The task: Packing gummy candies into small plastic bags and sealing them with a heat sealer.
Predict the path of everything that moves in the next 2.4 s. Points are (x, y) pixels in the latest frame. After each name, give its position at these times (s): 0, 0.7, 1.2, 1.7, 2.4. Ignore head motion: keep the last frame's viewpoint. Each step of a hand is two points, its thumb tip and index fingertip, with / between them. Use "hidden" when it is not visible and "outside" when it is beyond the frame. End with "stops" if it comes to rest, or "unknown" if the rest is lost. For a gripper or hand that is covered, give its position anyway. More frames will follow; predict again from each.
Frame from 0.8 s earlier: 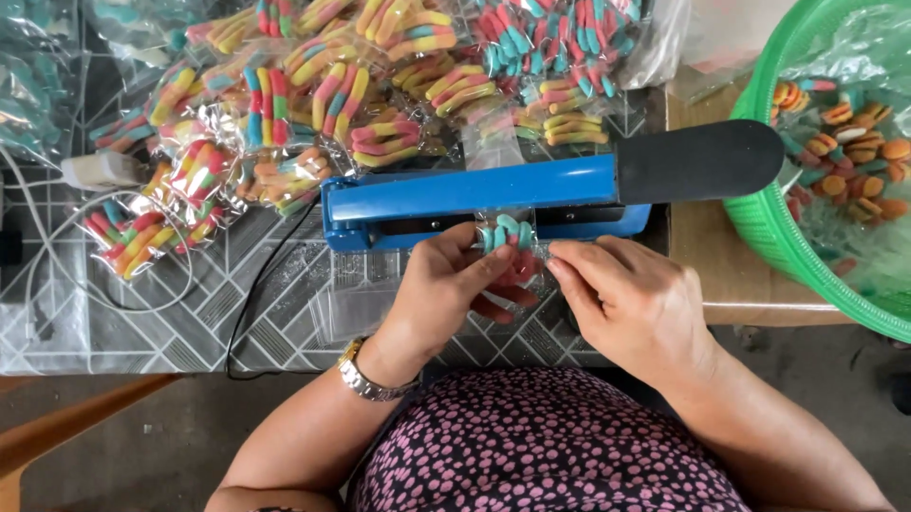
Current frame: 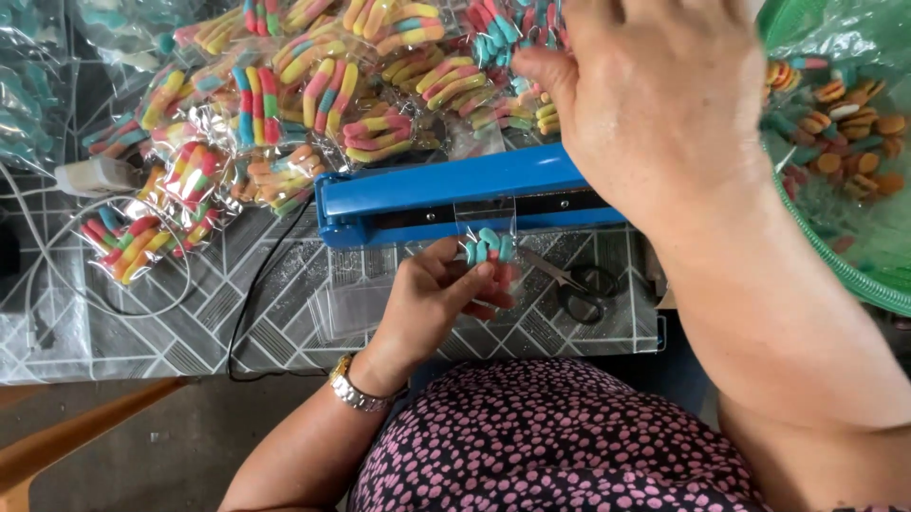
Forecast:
blue heat sealer lever with black handle: (513, 179) (496, 187) (495, 188) (496, 190) (496, 199)
left hand: (490, 267)/(477, 277) (487, 273)/(486, 294) (486, 252)/(486, 253) (493, 246)/(492, 251) (490, 255)/(496, 234)

